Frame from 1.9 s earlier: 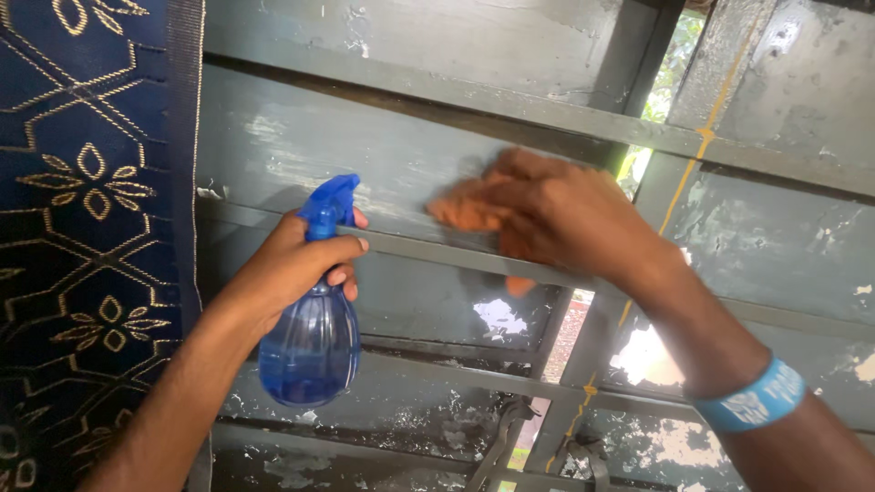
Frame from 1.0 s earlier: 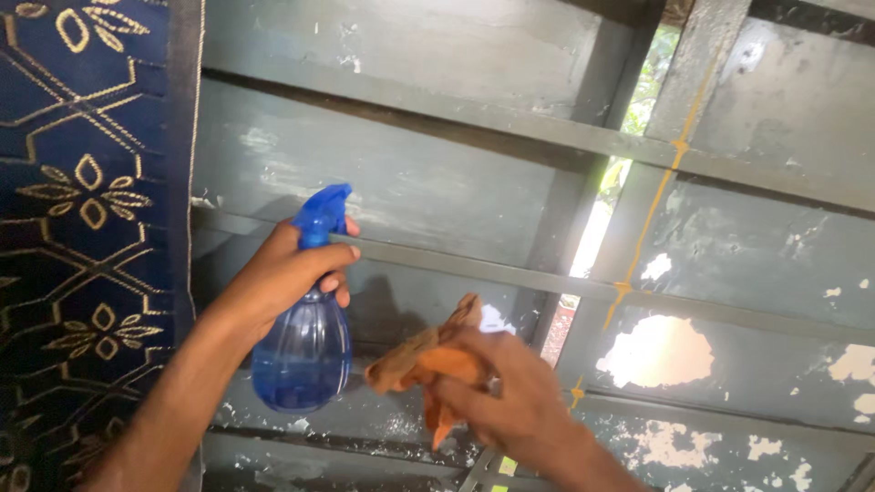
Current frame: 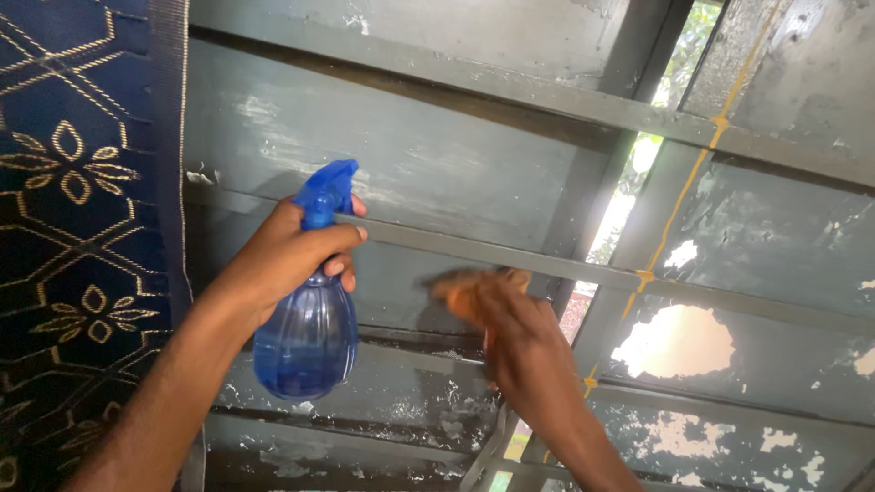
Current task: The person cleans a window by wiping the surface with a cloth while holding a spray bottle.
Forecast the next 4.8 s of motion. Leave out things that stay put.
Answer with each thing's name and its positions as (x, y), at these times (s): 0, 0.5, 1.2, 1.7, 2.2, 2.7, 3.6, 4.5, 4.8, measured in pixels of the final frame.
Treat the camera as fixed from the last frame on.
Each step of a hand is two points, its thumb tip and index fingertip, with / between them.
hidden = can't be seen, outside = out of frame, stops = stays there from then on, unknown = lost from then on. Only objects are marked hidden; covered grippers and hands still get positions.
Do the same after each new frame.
orange cloth: (472, 295) (554, 185) (541, 231) (546, 228) (536, 198) (561, 194) (547, 247) (476, 215) (442, 192)
right hand: (500, 342)/(493, 284) (572, 182)/(553, 150) (547, 237)/(526, 240) (545, 235)/(569, 258) (551, 207)/(541, 173) (541, 227)/(580, 148) (554, 233)/(575, 248) (511, 222)/(485, 204) (488, 205)/(456, 191)

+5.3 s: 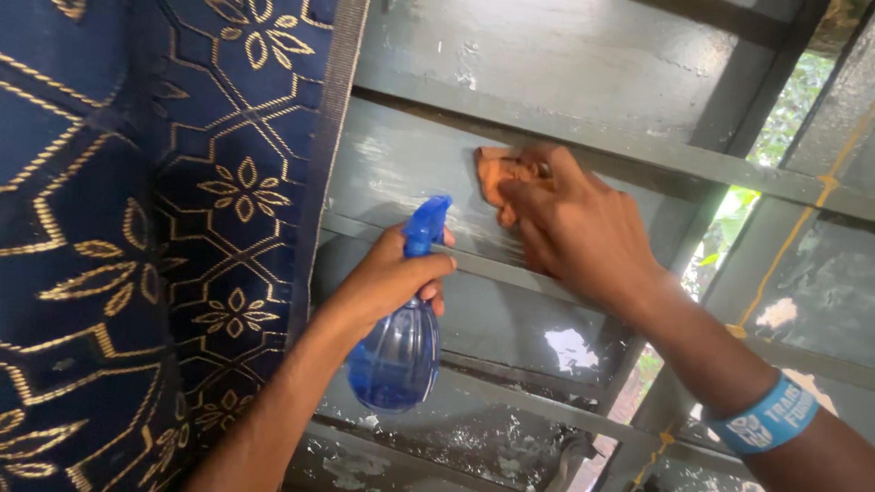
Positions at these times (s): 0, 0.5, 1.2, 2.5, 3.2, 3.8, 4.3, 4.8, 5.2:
blue spray bottle: (399, 331) (398, 332) (398, 332) (293, 294) (273, 303) (233, 300) (238, 296) (220, 316) (222, 321)
orange cloth: (503, 180) (471, 213) (465, 181) (414, 183) (400, 183) (343, 204) (344, 175) (344, 181) (309, 176)
navy curtain with gold pattern: (161, 239) (161, 239) (161, 239) outside outside outside outside outside outside
left hand: (452, 264)/(452, 249) (450, 263)/(450, 247) (446, 265)/(452, 246) (337, 231)/(347, 208) (317, 240)/(336, 220) (281, 234)/(309, 219) (286, 231)/(310, 206) (279, 254)/(299, 228) (283, 252)/(298, 232)
right hand: (525, 224)/(509, 200) (494, 251)/(469, 211) (501, 232)/(470, 184) (446, 220)/(420, 199) (447, 216)/(413, 191) (393, 249)/(332, 221) (381, 223)/(342, 182) (380, 215)/(343, 183) (329, 206)/(306, 182)

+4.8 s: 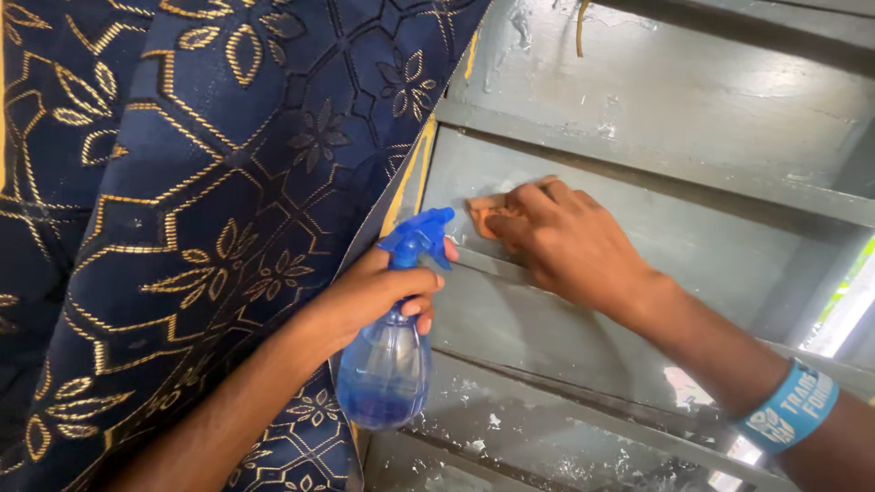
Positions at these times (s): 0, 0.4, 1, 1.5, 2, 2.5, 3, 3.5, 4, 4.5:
blue spray bottle: (388, 342) (387, 346) (391, 346) (386, 346) (381, 346) (376, 351) (375, 352) (374, 352) (377, 353) (383, 353)
orange cloth: (492, 217) (466, 213) (461, 180) (437, 201) (431, 183) (427, 174) (427, 175) (462, 185) (468, 183) (437, 184)
navy curtain with gold pattern: (198, 230) (212, 228) (206, 219) (195, 214) (194, 209) (191, 210) (188, 209) (185, 203) (189, 199) (205, 194)
left hand: (440, 285)/(453, 260) (442, 283)/(449, 264) (440, 286)/(454, 263) (431, 287)/(451, 246) (425, 287)/(445, 251) (421, 290)/(441, 265) (422, 293)/(442, 266) (422, 294)/(445, 266) (425, 295)/(447, 269) (432, 295)/(450, 272)
right hand: (525, 249)/(493, 219) (484, 241)/(462, 219) (486, 209)/(468, 171) (462, 224)/(430, 187) (442, 219)/(419, 195) (441, 210)/(413, 172) (442, 215)/(409, 174) (468, 189)/(450, 158) (474, 189)/(462, 161) (476, 219)/(444, 184)

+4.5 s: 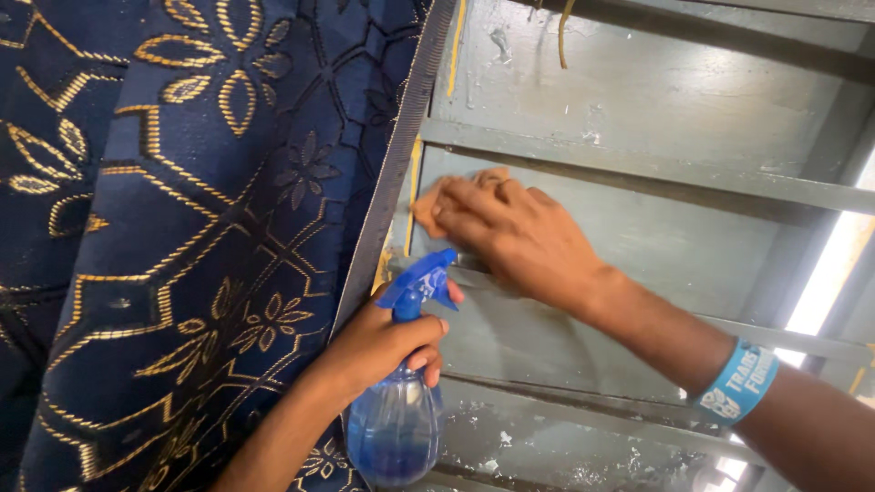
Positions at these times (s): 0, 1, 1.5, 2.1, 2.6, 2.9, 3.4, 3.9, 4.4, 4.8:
blue spray bottle: (398, 395) (407, 390) (406, 390) (416, 366) (439, 347) stops
orange cloth: (437, 212) (479, 190) (482, 195) (537, 213) (533, 204) (531, 205) (479, 188) (563, 218) (489, 189) (566, 209)
navy curtain with gold pattern: (189, 246) (256, 239) (258, 245) (268, 258) (259, 251) (258, 254) (261, 251) (263, 253) (259, 260) (261, 262)
left hand: (443, 327)/(458, 301) (448, 328)/(463, 301) (448, 327)/(463, 300) (450, 303)/(465, 280) (485, 282)/(494, 265) (493, 281)/(493, 273) (476, 284)/(489, 270) stops
right hand: (480, 244)/(445, 211) (523, 232)/(487, 187) (523, 225)/(488, 187) (568, 241)/(539, 208) (567, 240)/(538, 201) (562, 237)/(538, 201) (524, 216)/(490, 185) (587, 228)/(552, 193) (538, 222)/(495, 174) (613, 253)/(573, 197)

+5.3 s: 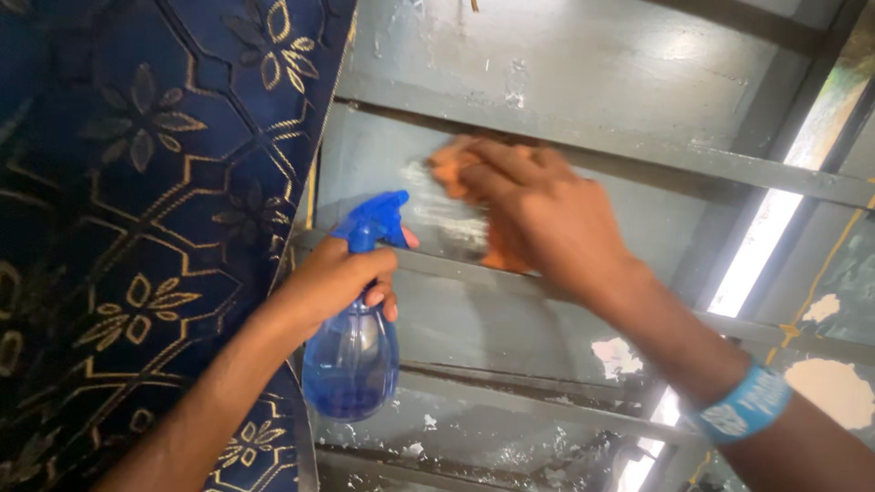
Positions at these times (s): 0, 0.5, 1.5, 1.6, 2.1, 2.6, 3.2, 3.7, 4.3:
blue spray bottle: (353, 331) (352, 334) (348, 335) (346, 336) (347, 335) (348, 332) (347, 330) (335, 323) (328, 324)
orange cloth: (472, 184) (492, 187) (506, 197) (468, 184) (599, 224) (525, 209) (615, 225) (682, 244) (691, 255)
navy curtain with gold pattern: (148, 232) (144, 236) (132, 224) (134, 219) (152, 213) (214, 199) (229, 188) hidden hidden
left hand: (390, 264)/(411, 247) (389, 264)/(410, 247) (386, 264)/(407, 249) (386, 265)/(407, 247) (385, 265)/(406, 247) (386, 265)/(408, 250) (383, 262)/(405, 250) (365, 266)/(386, 246) (357, 266)/(377, 246)
right hand: (505, 218)/(470, 169) (529, 225)/(491, 180) (541, 221)/(500, 166) (508, 216)/(468, 163) (617, 221)/(594, 185) (548, 211)/(516, 165) (638, 223)/(605, 187) (699, 244)/(684, 209) (716, 232)/(715, 190)

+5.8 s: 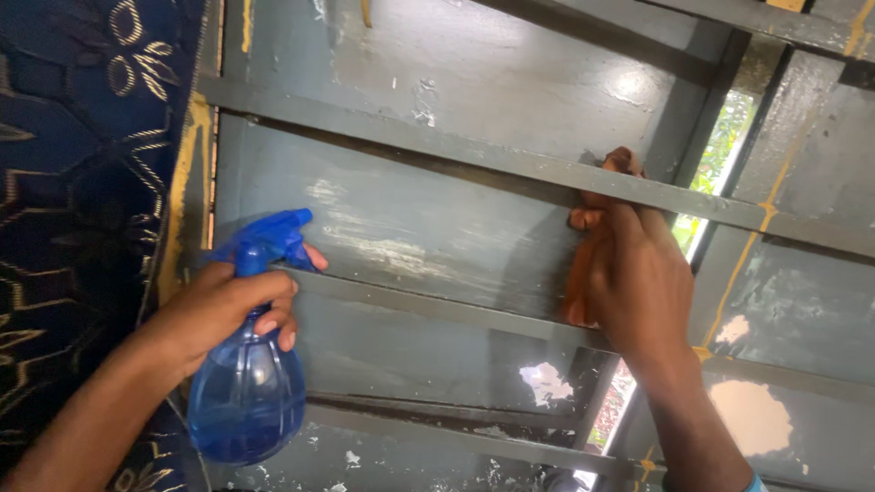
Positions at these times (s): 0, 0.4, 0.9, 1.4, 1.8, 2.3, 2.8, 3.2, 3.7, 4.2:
blue spray bottle: (247, 359) (248, 362) (248, 358) (382, 347) (452, 333) (454, 330) (444, 333) (412, 321) (383, 316) (354, 320)
orange cloth: (589, 243) (550, 247) (548, 231) (555, 227) stops
navy curtain with gold pattern: (79, 212) (69, 212) (44, 248) (156, 259) stops
left hand: (291, 283)/(320, 269) (291, 282)/(320, 269) (290, 284)/(322, 268) (447, 261)/(456, 250) (511, 252)/(520, 244) (500, 244)/(507, 236) (486, 246)/(492, 235) (450, 234)/(456, 223) (416, 229)/(424, 219) (391, 231)/(401, 218)
right hand: (610, 229)/(601, 168) (580, 258)/(575, 163) (565, 244)/(575, 161) (571, 254)/(577, 171) (569, 244)/(584, 170) (571, 248)/(577, 178) (572, 247)/(578, 178) (569, 249)/(578, 175) (575, 253)/(576, 177) (569, 244)/(570, 184)

